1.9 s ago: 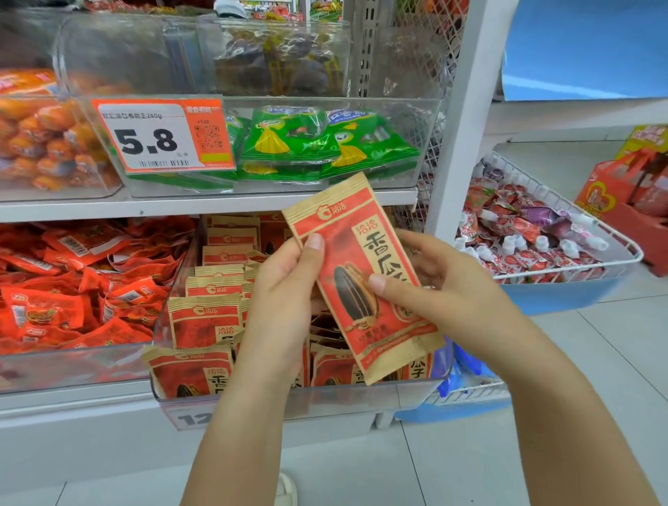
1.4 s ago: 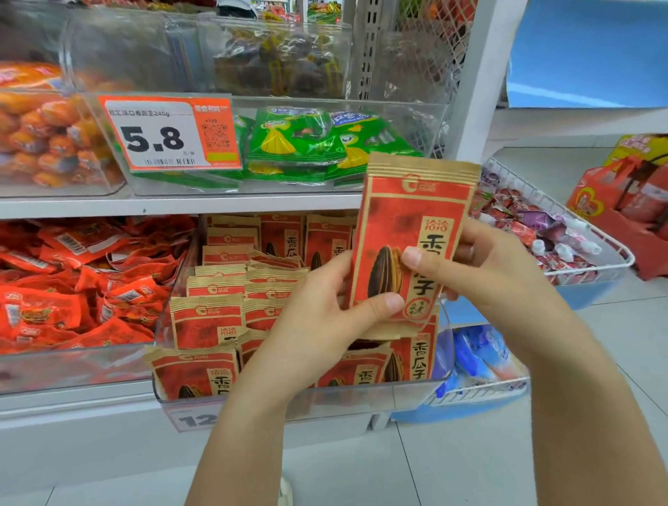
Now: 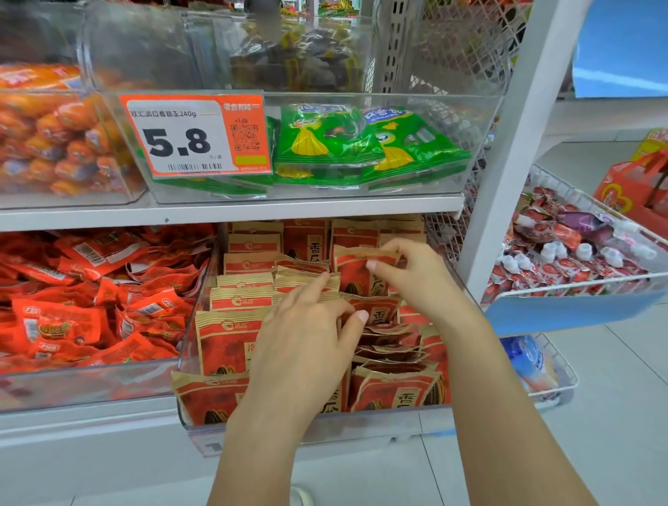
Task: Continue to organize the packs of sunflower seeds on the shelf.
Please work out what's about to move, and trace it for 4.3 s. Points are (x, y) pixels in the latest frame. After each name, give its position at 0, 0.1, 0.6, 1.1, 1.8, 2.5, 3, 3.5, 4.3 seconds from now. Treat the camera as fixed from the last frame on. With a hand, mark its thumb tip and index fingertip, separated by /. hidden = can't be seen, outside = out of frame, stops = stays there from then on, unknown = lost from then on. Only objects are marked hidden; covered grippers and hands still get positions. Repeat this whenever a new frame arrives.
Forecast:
red and tan sunflower seed pack: (362, 273) (362, 273) (359, 276) (379, 262) stops
red and tan sunflower seed pack: (376, 311) (376, 311) (376, 311) (372, 311) (428, 214) (590, 237) (495, 293) (445, 280) (500, 315)
left hand: (367, 305)/(361, 299) (366, 305)/(359, 297) (365, 305)/(355, 291) (366, 303)/(355, 288) (352, 284)/(343, 253) (482, 282)/(483, 246) (446, 303)/(447, 277) (408, 296)/(413, 268) (442, 315)/(455, 300)
right hand: (365, 259)/(370, 262) (368, 262)/(371, 260) (374, 257)/(372, 273) (369, 309)/(365, 294) (471, 213)/(460, 188) (611, 206)/(600, 188) (473, 248)/(462, 236) (427, 288)/(417, 262) (535, 211)/(488, 201)

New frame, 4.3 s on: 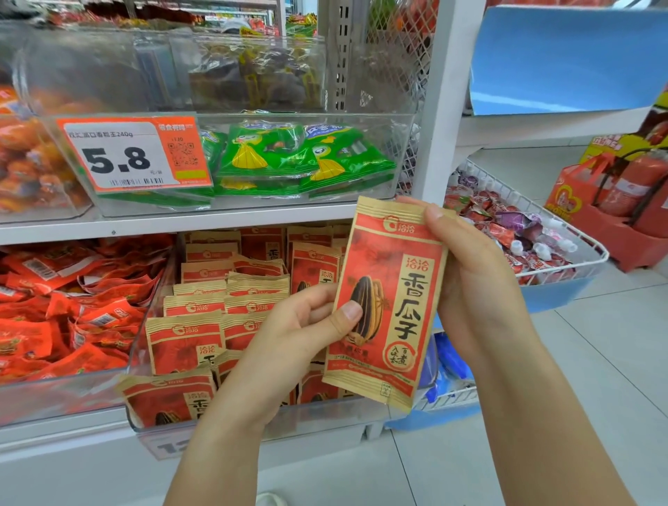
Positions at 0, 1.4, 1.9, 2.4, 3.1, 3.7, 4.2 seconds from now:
red and tan sunflower seed pack: (386, 300) (362, 319) (346, 310) (342, 235) (386, 198) (387, 198) (415, 241)
left hand: (358, 306)/(376, 294) (353, 261)/(360, 288) (330, 240)/(339, 255) (333, 250)/(335, 248) (362, 278)/(367, 278) (347, 272)/(364, 282) (370, 300)/(384, 312)
right hand: (426, 213)/(393, 206) (350, 235)/(345, 256) (353, 266)/(344, 268) (353, 292)/(352, 294) (381, 251)/(378, 264) (368, 306)/(378, 272) (412, 223)/(405, 211)

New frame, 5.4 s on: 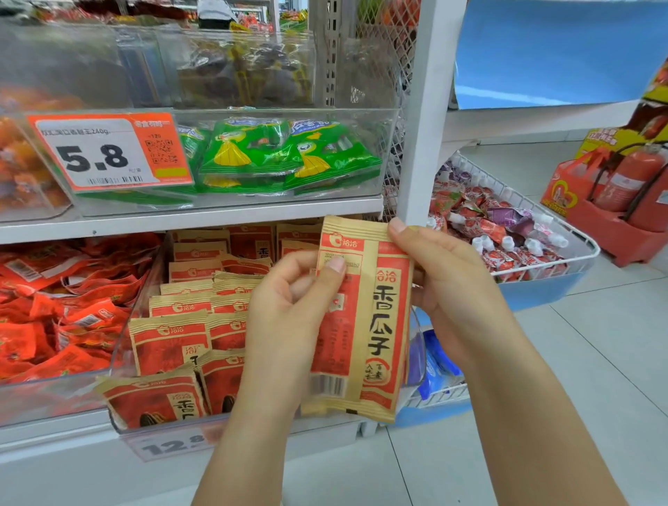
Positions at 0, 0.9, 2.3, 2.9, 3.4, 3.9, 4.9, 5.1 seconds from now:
red and tan sunflower seed pack: (361, 318) (348, 326) (393, 270) (373, 220) (372, 217) (392, 222) (406, 244) (408, 243)
left hand: (344, 261)/(345, 254) (327, 244)/(330, 258) (361, 298)/(323, 294) (352, 274)/(338, 281) (337, 270)/(343, 285) (358, 276)/(354, 295) (376, 298)/(385, 331) (403, 317)/(394, 332)
right hand: (387, 225)/(371, 249) (360, 228)/(348, 265) (427, 208)/(415, 219) (361, 240)/(352, 233) (358, 240)/(353, 234) (387, 208)/(358, 222) unknown

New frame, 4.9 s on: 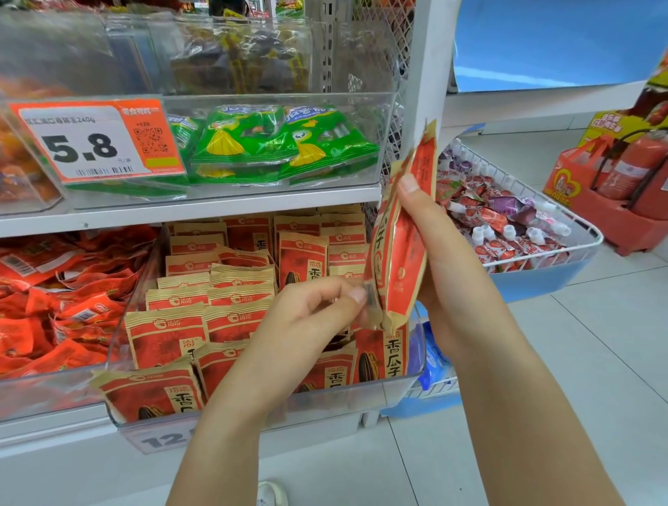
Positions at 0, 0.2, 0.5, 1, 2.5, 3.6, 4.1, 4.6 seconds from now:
red and tan sunflower seed pack: (403, 232) (405, 231) (405, 227) (401, 229) (332, 295) (378, 229) (344, 214) (306, 267)
left hand: (373, 287)/(383, 322) (400, 306)/(392, 322) (395, 298)/(393, 328) (399, 298)/(395, 344) (287, 226)/(309, 231) (343, 296)/(348, 265) (291, 291)/(275, 271) (255, 250)/(262, 240)

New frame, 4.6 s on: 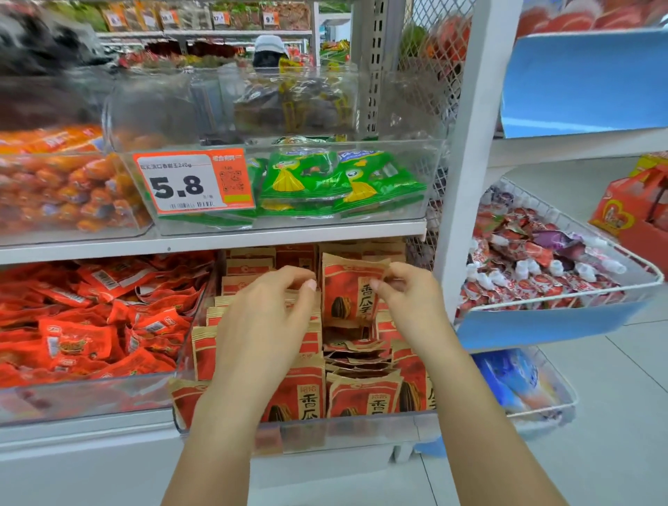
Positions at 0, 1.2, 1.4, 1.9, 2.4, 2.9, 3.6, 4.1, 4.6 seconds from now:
red and tan sunflower seed pack: (353, 294) (360, 308) (363, 307) (339, 294) stops
red and tan sunflower seed pack: (353, 345) (353, 345) (353, 345) (345, 350) (352, 324) (378, 265) (408, 304) (376, 294) (348, 312)
left hand: (311, 277)/(316, 267) (353, 301)/(352, 246) (352, 290)/(344, 241) (330, 312)/(325, 299) (322, 305)/(316, 288) (348, 287)/(335, 256) (384, 315)/(396, 305) (361, 303)/(368, 284) (355, 292)/(340, 295)
right hand: (371, 282)/(371, 289) (398, 312)/(398, 303) (382, 324)/(381, 312) (357, 352)/(358, 340) (365, 297)/(360, 299) (420, 231)/(418, 233) (432, 263)/(410, 251) (377, 323)/(372, 267) (351, 289)/(333, 277)

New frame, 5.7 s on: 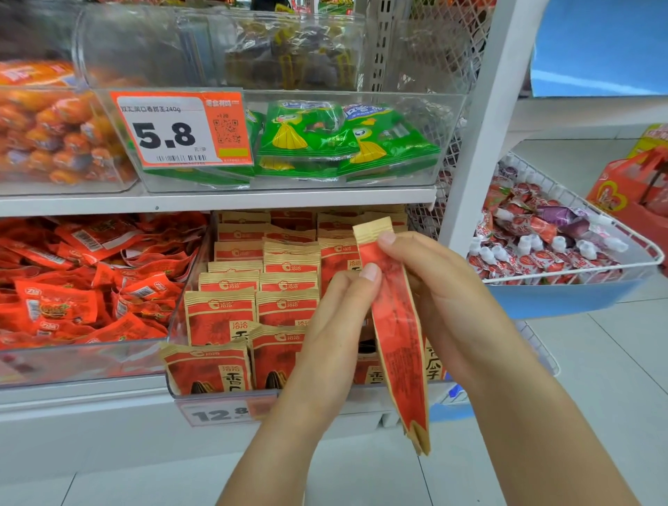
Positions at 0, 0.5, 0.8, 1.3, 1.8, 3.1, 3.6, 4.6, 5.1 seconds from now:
red and tan sunflower seed pack: (397, 329) (432, 340) (366, 277) (318, 219) (326, 218) (420, 281) (368, 318) (440, 269) (430, 213)
left hand: (378, 258)/(394, 291) (444, 339)/(407, 287) (368, 282)/(341, 251) (360, 283)/(334, 253) (353, 270)/(346, 255) (382, 288)/(376, 260) (384, 243)/(341, 253) (402, 280)/(388, 224) (433, 282)/(384, 258)
right hand: (372, 238)/(365, 257) (412, 218)/(400, 237) (391, 239)/(364, 249) (369, 292)/(363, 293) (380, 268)/(359, 294) (461, 211)/(438, 226) (390, 222)/(388, 285) (490, 197)/(464, 230) (432, 217)/(417, 215)

